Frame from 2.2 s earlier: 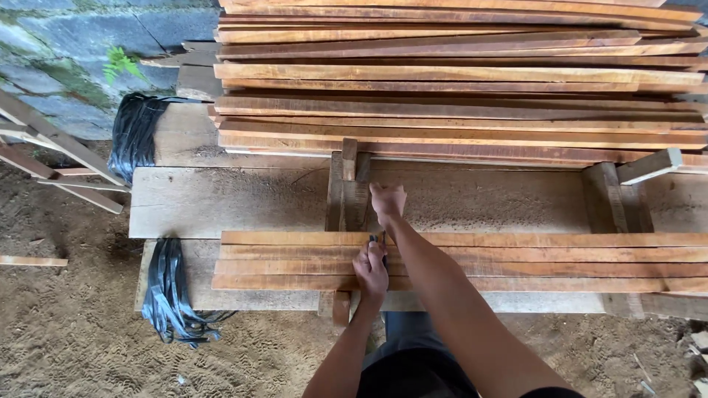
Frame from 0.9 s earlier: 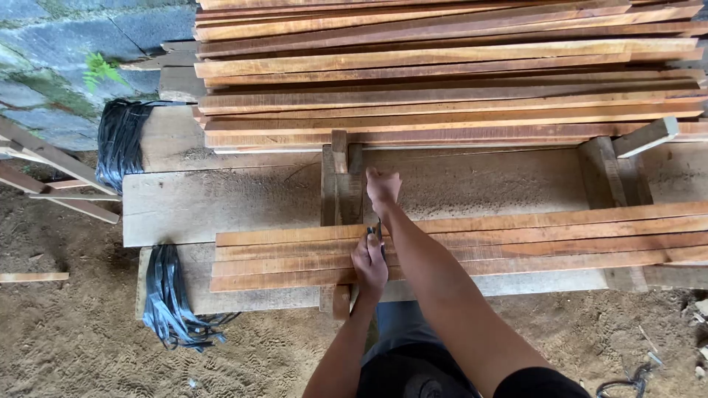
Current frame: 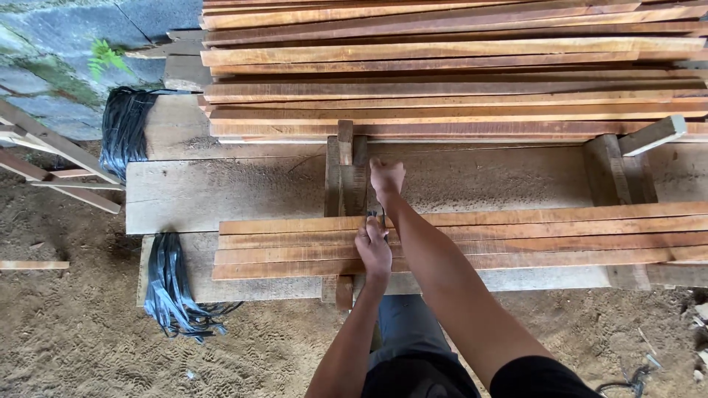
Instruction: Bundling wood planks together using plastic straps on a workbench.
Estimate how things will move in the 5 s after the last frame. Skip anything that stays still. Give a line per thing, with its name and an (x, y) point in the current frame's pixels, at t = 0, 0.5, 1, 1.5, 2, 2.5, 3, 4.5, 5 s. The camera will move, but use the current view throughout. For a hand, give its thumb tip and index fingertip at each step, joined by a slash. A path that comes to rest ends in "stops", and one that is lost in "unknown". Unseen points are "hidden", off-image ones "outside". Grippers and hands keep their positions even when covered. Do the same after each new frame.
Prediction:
bundle of narrow wood planks: (468, 240) (465, 241) (460, 239) (466, 245) (463, 240) (463, 243) (470, 241) (477, 253) (477, 253)
black plastic strap: (378, 218) (375, 224) (374, 221) (374, 220) (375, 222) (374, 216) (381, 221) (380, 233) (382, 248)
left hand: (369, 217)/(382, 232) (365, 226)/(384, 236) (364, 223)/(383, 234) (368, 223)/(382, 238) (364, 224)/(384, 234) (366, 219)/(382, 233) (373, 224)/(387, 239) (373, 199)/(368, 217) (359, 199)/(360, 213)
right hand: (377, 165)/(373, 175) (375, 168)/(373, 182) (374, 167)/(374, 181) (376, 167)/(372, 181) (375, 169)/(373, 183) (374, 169)/(371, 182) (375, 167)/(372, 180) (411, 195)/(405, 211) (390, 244)/(379, 228)

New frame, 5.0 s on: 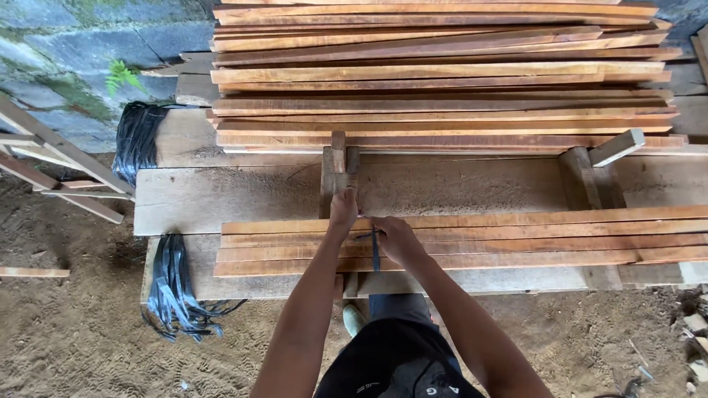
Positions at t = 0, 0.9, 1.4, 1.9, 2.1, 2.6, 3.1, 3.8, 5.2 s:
left hand: (353, 194)/(354, 207) (365, 203)/(364, 212) (366, 202)/(369, 213) (374, 214)/(369, 208) (374, 217)/(368, 211) (373, 213)/(367, 211) (371, 212)/(364, 215) (366, 217)/(354, 212) (364, 222)/(364, 217)
right hand: (381, 232)/(371, 217) (375, 238)/(366, 221) (382, 236)/(375, 227) (388, 192)/(382, 197) (368, 184)/(365, 191) (355, 173)/(350, 175) (374, 219)/(367, 210) (374, 221)/(368, 214) (369, 220)/(376, 224)

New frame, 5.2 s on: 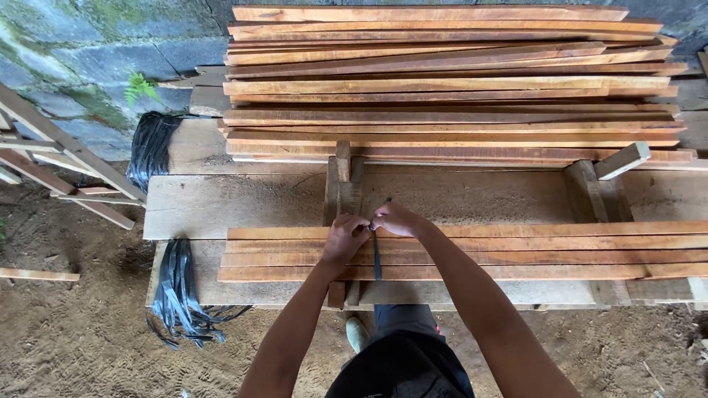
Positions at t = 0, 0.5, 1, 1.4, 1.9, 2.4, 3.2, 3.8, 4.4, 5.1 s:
bundle of narrow wood planks: (467, 252) (467, 252) (467, 252) (467, 252) (467, 252) (467, 252) (472, 247) (470, 244) (465, 232) (477, 220)
left hand: (368, 228)/(369, 224) (370, 225)/(369, 225) (369, 232)/(365, 232) (372, 229)/(368, 227) (371, 225)/(369, 228) (365, 227)/(363, 233) (333, 237)/(327, 218) (335, 239)/(326, 215) (331, 252)/(323, 227) (323, 279)/(322, 246)
right hand: (373, 227)/(380, 231) (375, 221)/(377, 219) (380, 213)/(384, 207) (384, 208)/(386, 202) (380, 187)/(378, 194) (377, 189)/(377, 198) (418, 227)/(426, 229) (416, 226)/(426, 230) (419, 257)/(430, 230) (380, 240)/(391, 242)

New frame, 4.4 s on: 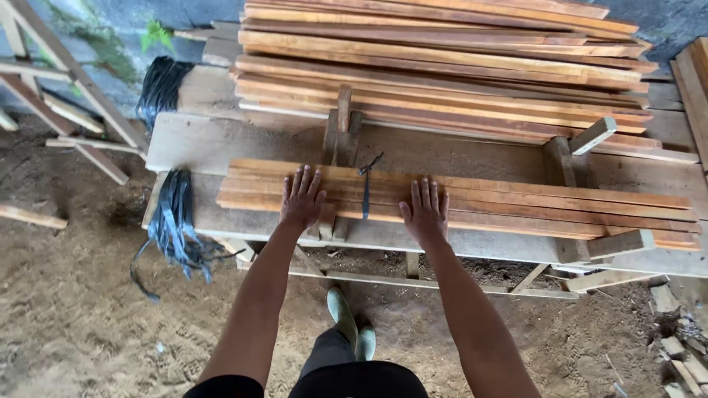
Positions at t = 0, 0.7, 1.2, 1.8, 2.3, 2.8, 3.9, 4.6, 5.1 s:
black plastic strap: hidden hidden hidden (162, 204) (148, 198) (166, 163) (374, 233) (472, 222) (506, 167)
left hand: (323, 194)/(318, 172) (312, 221)/(315, 190) (289, 231)/(299, 205) (171, 207)/(174, 204) (151, 196)/(154, 192) (187, 205)/(189, 202) (395, 234)/(404, 231) (419, 208)/(428, 204) (454, 160)/(455, 157)
right hand: (402, 203)/(414, 182) (369, 185)/(378, 194) (313, 196)/(321, 204) (305, 193)/(317, 193) (299, 192)/(316, 188) (283, 197)/(299, 190) (408, 248)/(400, 249) (562, 252)/(556, 249) (576, 194)/(578, 182)

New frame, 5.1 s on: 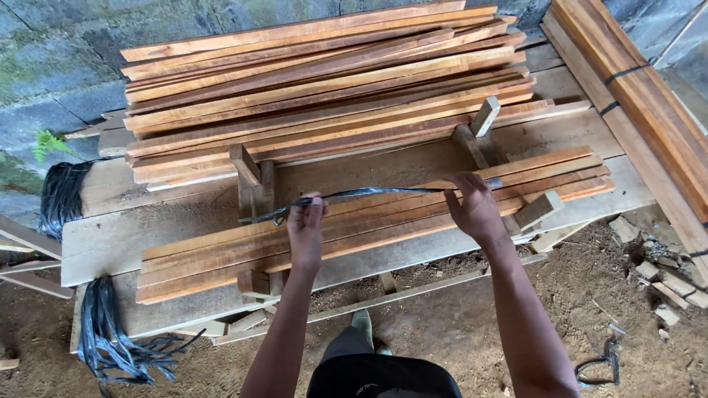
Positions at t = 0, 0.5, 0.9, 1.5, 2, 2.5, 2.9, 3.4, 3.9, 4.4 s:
black plastic strap: (371, 190) (339, 184) (359, 173) (406, 151) (457, 154) (453, 154) (441, 165) (442, 177) (450, 171) (474, 160)
left hand: (317, 201)/(320, 196) (360, 187)/(362, 184) (323, 178)/(327, 177) (359, 160)/(359, 159) (444, 157)/(449, 164) (456, 178)/(435, 166) (471, 219)/(451, 177) (466, 227)/(468, 211) (452, 230)/(444, 225) (454, 228)/(454, 223)
right hand: (443, 193)/(440, 182) (370, 186)/(365, 182) (413, 176)/(413, 172) (477, 141)/(477, 141) (462, 158)/(451, 142) (459, 152)/(456, 153) (441, 166)/(440, 170) (442, 174)/(440, 177) (446, 173)/(447, 177) (443, 158)/(453, 167)

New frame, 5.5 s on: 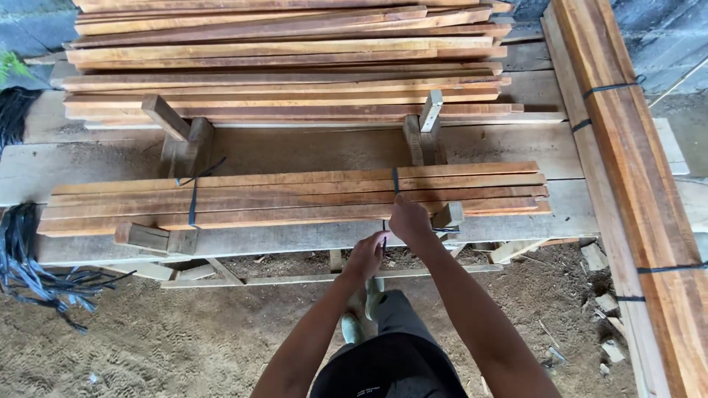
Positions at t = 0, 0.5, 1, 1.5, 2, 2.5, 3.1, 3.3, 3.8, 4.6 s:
black plastic strap: (395, 190) (412, 182) (392, 176) (397, 172) (395, 165) (396, 167) (399, 178) (399, 179) (392, 173) (393, 164)
left hand: (380, 244)/(392, 233) (395, 221)/(395, 221) (392, 178)/(392, 178) (398, 167)/(397, 167) (394, 162)/(393, 164) (397, 162)/(392, 165) (401, 168)/(394, 166) (406, 176)/(394, 167) (391, 168)/(384, 166) (397, 146)/(393, 161)
right hand: (398, 214)/(399, 204) (411, 154)/(405, 155) (396, 156)/(395, 154) (403, 151)/(399, 151) (403, 160)/(399, 155) (400, 160)/(399, 159) (409, 159)/(402, 160) (407, 161)/(401, 160) stops

